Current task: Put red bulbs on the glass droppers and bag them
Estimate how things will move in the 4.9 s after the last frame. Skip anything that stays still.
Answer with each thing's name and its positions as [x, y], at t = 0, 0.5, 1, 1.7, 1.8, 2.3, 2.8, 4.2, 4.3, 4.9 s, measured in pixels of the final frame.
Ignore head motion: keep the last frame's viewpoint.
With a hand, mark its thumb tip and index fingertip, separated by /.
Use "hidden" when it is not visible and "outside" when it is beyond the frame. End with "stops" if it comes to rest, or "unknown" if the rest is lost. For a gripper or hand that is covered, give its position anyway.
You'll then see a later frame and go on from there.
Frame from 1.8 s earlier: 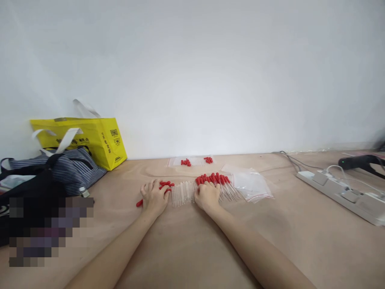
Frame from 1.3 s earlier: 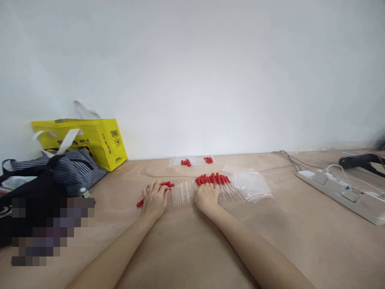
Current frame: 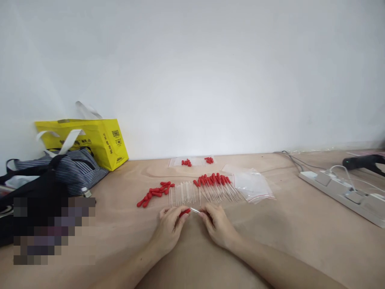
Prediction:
red rubber bulb: [185, 212] [183, 216] [186, 224] [188, 200] [197, 186] [197, 182] hidden hidden hidden hidden
clear glass dropper tube: [197, 212] [196, 217] [198, 222] [200, 208] [205, 197] [202, 192] hidden hidden hidden hidden
clear glass dropper tube: hidden hidden hidden hidden hidden hidden hidden [200, 214] [200, 213] [195, 220]
left hand: [187, 214]/[191, 213] [187, 217]/[189, 220] [189, 224]/[191, 228] [181, 209]/[183, 199] [172, 201]/[172, 193] [162, 198]/[163, 195] [166, 192]/[166, 190] [185, 218]/[189, 219] stops
right hand: [202, 213]/[199, 218] [201, 219]/[198, 224] [202, 221]/[198, 226] [206, 211]/[200, 210] [209, 201]/[204, 198] [204, 193]/[203, 191] [198, 190]/[199, 193] [210, 217]/[199, 213] [209, 217]/[199, 214] [203, 224]/[193, 224]

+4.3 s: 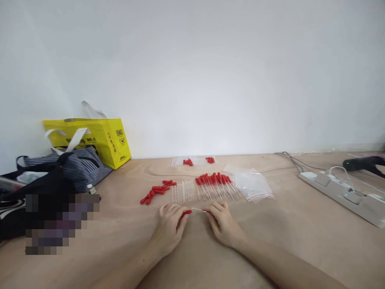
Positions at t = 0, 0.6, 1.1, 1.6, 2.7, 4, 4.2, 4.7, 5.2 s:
red rubber bulb: [186, 212] [184, 214] [186, 222] [185, 217] [197, 182] hidden hidden hidden hidden
clear glass dropper tube: [201, 210] [196, 217] [198, 219] [196, 217] [202, 191] hidden hidden hidden hidden
clear glass dropper tube: hidden hidden hidden hidden hidden [208, 203] [202, 207] [202, 206] [199, 209]
left hand: [186, 215]/[190, 215] [185, 214]/[188, 217] [189, 223]/[191, 226] [188, 217]/[189, 221] [159, 195]/[161, 191] [180, 210]/[190, 209] [181, 213]/[186, 214] [186, 213]/[189, 213] [187, 209]/[190, 210]
right hand: [210, 214]/[200, 211] [204, 221]/[194, 220] [208, 221]/[200, 224] [204, 219]/[197, 219] [203, 187]/[204, 188] [217, 208]/[208, 201] [215, 210]/[203, 207] [209, 210]/[201, 206] [205, 214]/[196, 210]

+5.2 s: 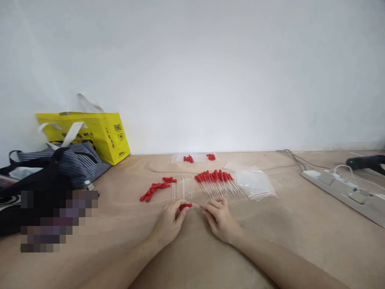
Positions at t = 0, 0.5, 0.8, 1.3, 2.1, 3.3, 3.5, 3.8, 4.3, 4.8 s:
red rubber bulb: [186, 206] [187, 213] [187, 214] [185, 205] [195, 181] hidden hidden hidden hidden hidden
clear glass dropper tube: [200, 207] [198, 213] [199, 213] [197, 209] [197, 189] hidden hidden hidden hidden hidden
red rubber bulb: hidden hidden hidden hidden hidden [184, 216] [186, 214] [186, 207] [185, 210] [189, 218]
clear glass dropper tube: hidden hidden hidden hidden hidden [208, 201] [207, 203] [200, 205] [197, 210] [201, 216]
left hand: [188, 207]/[191, 208] [189, 212]/[192, 213] [192, 215]/[193, 218] [186, 205]/[189, 200] [156, 188]/[158, 186] [186, 217]/[190, 215] [187, 213]/[190, 215] [188, 208]/[190, 209] [189, 209]/[191, 212] [192, 218]/[195, 221]
right hand: [206, 212]/[197, 208] [208, 217]/[194, 213] [206, 217]/[195, 214] [204, 214]/[195, 210] [195, 186]/[196, 188] [220, 206]/[212, 205] [213, 206]/[209, 207] [209, 212]/[198, 206] [209, 216]/[196, 211] [210, 217]/[202, 220]

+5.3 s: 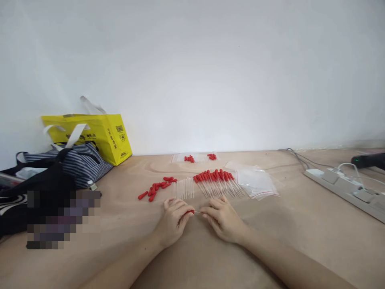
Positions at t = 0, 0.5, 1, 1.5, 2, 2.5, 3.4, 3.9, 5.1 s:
red rubber bulb: [189, 212] [196, 180] [195, 177] hidden hidden hidden hidden hidden hidden
clear glass dropper tube: [200, 213] [201, 189] [197, 186] hidden hidden hidden hidden hidden hidden
red rubber bulb: hidden hidden hidden hidden hidden [192, 208] [191, 215] [191, 220] [191, 179]
clear glass dropper tube: hidden hidden hidden hidden [197, 187] [211, 202] [203, 214] [203, 219] [193, 187]
left hand: [192, 213]/[194, 216] [162, 189]/[162, 184] [161, 191]/[160, 189] [156, 194]/[152, 191] [153, 194]/[151, 193] [191, 208]/[195, 210] [195, 215]/[195, 220] [195, 220]/[196, 224] [155, 190]/[152, 188]
right hand: [206, 215]/[201, 215] [203, 191]/[202, 188] [197, 186]/[196, 186] [191, 186]/[193, 188] [199, 190]/[201, 195] [219, 209]/[210, 205] [216, 218]/[203, 215] [210, 220]/[203, 223] [193, 186]/[193, 186]

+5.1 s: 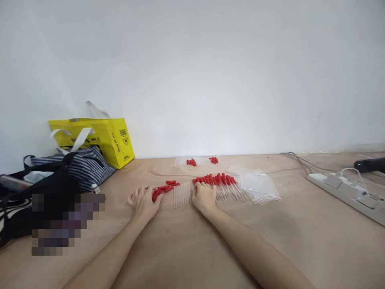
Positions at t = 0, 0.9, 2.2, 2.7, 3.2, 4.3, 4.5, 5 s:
red rubber bulb: hidden [178, 201] [194, 219] [195, 222] [195, 219] [187, 183] [192, 182] [192, 182]
clear glass dropper tube: hidden [199, 182] [204, 217] [205, 221] [204, 219] [194, 191] [194, 190] hidden
left hand: [158, 194]/[155, 191] [179, 204]/[180, 202] [195, 219]/[198, 222] [198, 222]/[198, 228] [197, 219]/[201, 221] [163, 193]/[162, 189] [158, 195]/[156, 192] [160, 190]/[158, 186]
right hand: [196, 190]/[196, 190] [203, 188]/[203, 189] [222, 223]/[204, 215] [217, 225]/[203, 223] [210, 220]/[203, 225] [196, 193]/[193, 194] [195, 191]/[194, 190] [190, 189]/[193, 190]

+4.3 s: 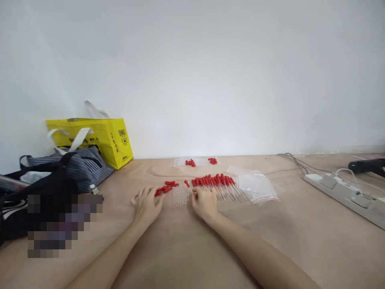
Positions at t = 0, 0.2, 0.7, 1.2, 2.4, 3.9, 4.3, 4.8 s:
red rubber bulb: hidden hidden hidden [153, 189] [190, 217] [192, 218] [192, 220] [188, 209]
clear glass dropper tube: hidden hidden hidden [188, 189] [208, 209] [203, 217] [203, 220] [199, 211]
left hand: [162, 194]/[161, 189] [157, 196]/[155, 193] [159, 191]/[157, 186] [154, 189]/[156, 187] [190, 218]/[191, 218] [195, 219]/[196, 223] [196, 221]/[197, 226] [190, 210]/[191, 208]
right hand: [195, 194]/[192, 194] [194, 191]/[193, 191] [189, 190]/[192, 191] [192, 190]/[194, 193] [212, 209]/[211, 212] [208, 219]/[202, 221] [206, 220]/[201, 223] [207, 214]/[200, 213]

